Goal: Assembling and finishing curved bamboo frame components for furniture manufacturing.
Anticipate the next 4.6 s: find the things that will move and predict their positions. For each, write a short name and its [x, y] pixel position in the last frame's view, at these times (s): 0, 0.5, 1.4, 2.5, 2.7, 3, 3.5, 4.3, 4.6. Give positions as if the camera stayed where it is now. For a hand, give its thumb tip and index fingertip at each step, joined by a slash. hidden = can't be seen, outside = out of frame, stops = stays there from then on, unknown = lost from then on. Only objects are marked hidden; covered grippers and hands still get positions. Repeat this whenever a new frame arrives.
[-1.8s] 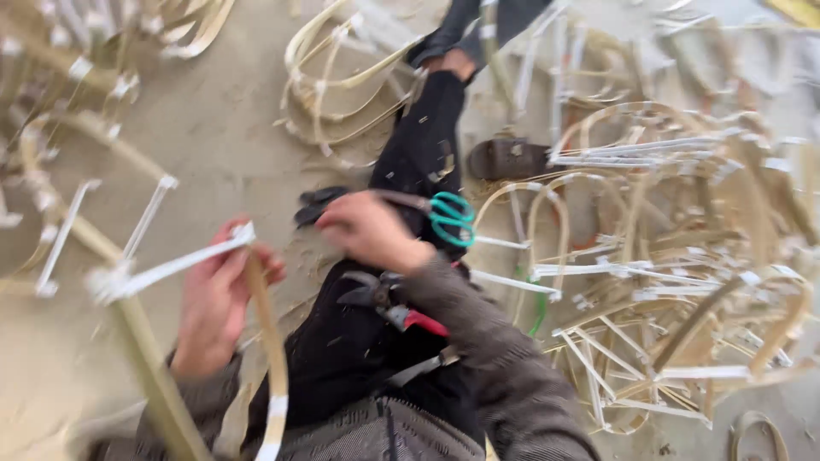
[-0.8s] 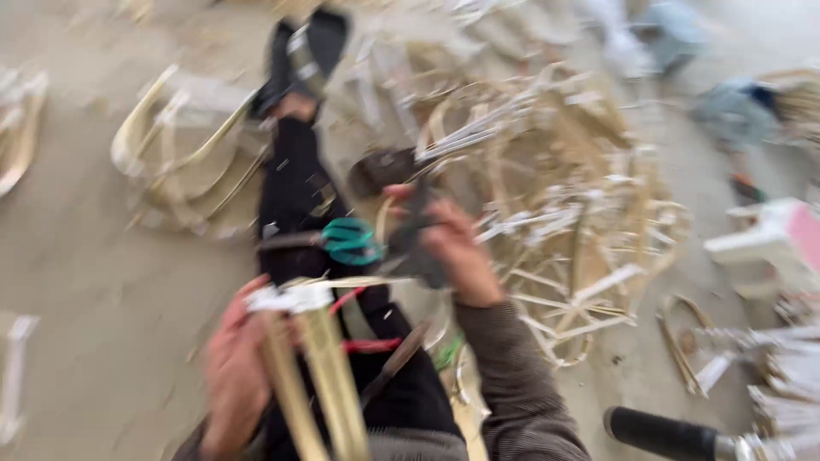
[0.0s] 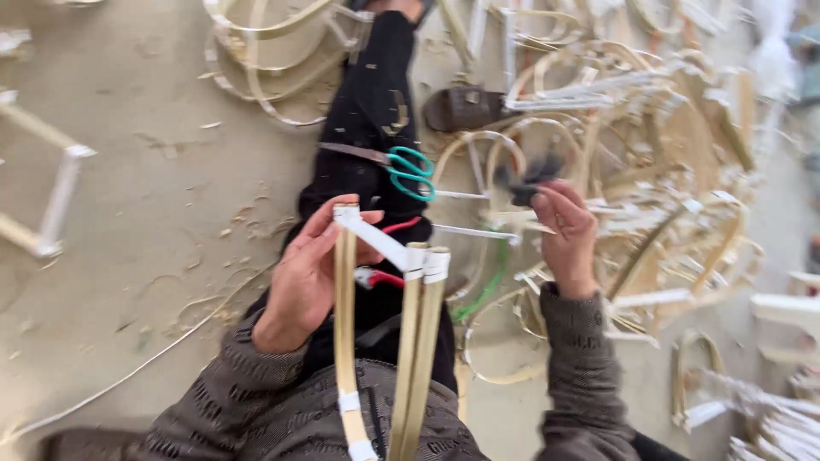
curved bamboo frame with white crossbars: [387, 333] [398, 317] [249, 168] [433, 333] [423, 331] [420, 334] [414, 333] [401, 188] [438, 190]
dark grey sanding cloth: [532, 179] [441, 202] [440, 209] [399, 241] [381, 272] [380, 339] [351, 374] [406, 238] [418, 232]
left hand: [333, 223]/[355, 198] [407, 243]/[405, 193] [297, 176]/[300, 152] [372, 215]/[400, 202] [364, 219]/[391, 206] [360, 223]/[387, 209] [340, 221]/[378, 208] [360, 266]/[332, 205] [372, 290]/[390, 254]
right hand: [544, 195]/[539, 186] [483, 196]/[459, 198] [444, 208]/[438, 185] [397, 249]/[397, 231] [383, 282]/[379, 267] [388, 347]/[384, 331] [367, 357]/[361, 341] [393, 241]/[405, 216] [395, 230]/[393, 219]

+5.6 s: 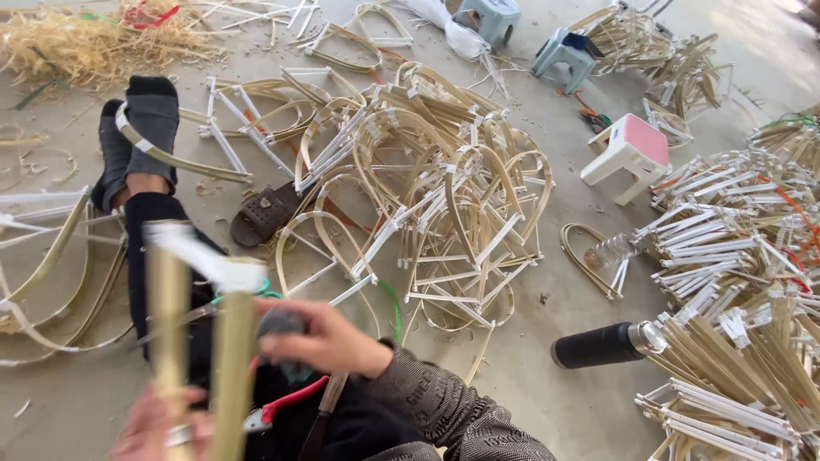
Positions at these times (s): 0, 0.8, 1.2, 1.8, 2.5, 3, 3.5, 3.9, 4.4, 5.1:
curved bamboo frame with white crossbars: hidden [274, 323] [266, 332] [259, 340] [241, 352] [231, 382] [265, 356] [116, 407] [153, 323] [202, 402]
dark grey sanding cloth: [282, 333] [286, 336] [287, 337] [304, 319] [278, 377] [277, 370] [257, 386] [285, 370] [364, 302] [259, 386]
right hand: [271, 339]/[250, 304] [264, 349]/[260, 328] [263, 341]/[260, 316] [290, 318]/[284, 305] [270, 387]/[260, 379] [259, 372]/[246, 357] [248, 396]/[246, 371] [278, 352]/[262, 335] [358, 280]/[347, 274] [228, 424]/[212, 391]

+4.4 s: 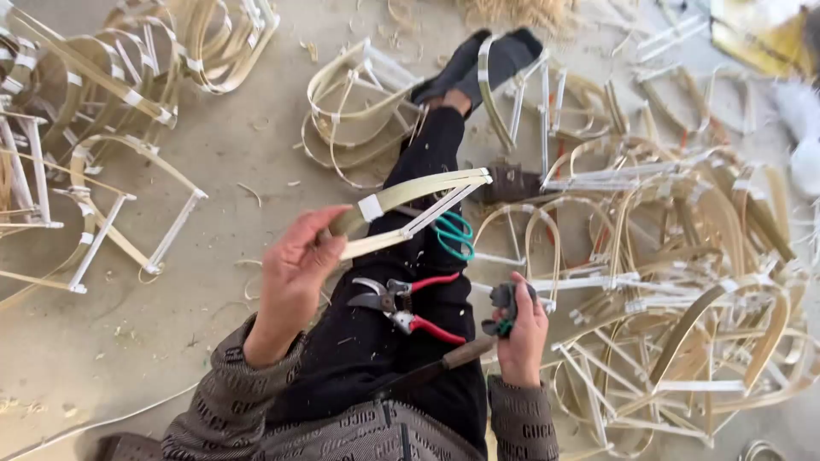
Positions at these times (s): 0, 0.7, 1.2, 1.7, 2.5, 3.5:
curved bamboo frame with white crossbars: [397, 211] [400, 289] [400, 288] [410, 292] hidden hidden
dark grey sanding cloth: [507, 307] [438, 308] [476, 300] [491, 310] [509, 340] [417, 327]
curved bamboo frame with white crossbars: [135, 201] [135, 201] [135, 201] [135, 201] [135, 201] [33, 252]
left hand: [325, 238]/[331, 206] [375, 315]/[383, 285] [389, 321]/[391, 249] [372, 300]/[381, 266] [268, 207]/[264, 194] [73, 201]/[80, 194]
right hand: [516, 286]/[508, 275] [398, 318]/[409, 286] [431, 314]/[441, 284] [465, 312]/[472, 281] [535, 306]/[506, 299] [418, 330]/[418, 280]

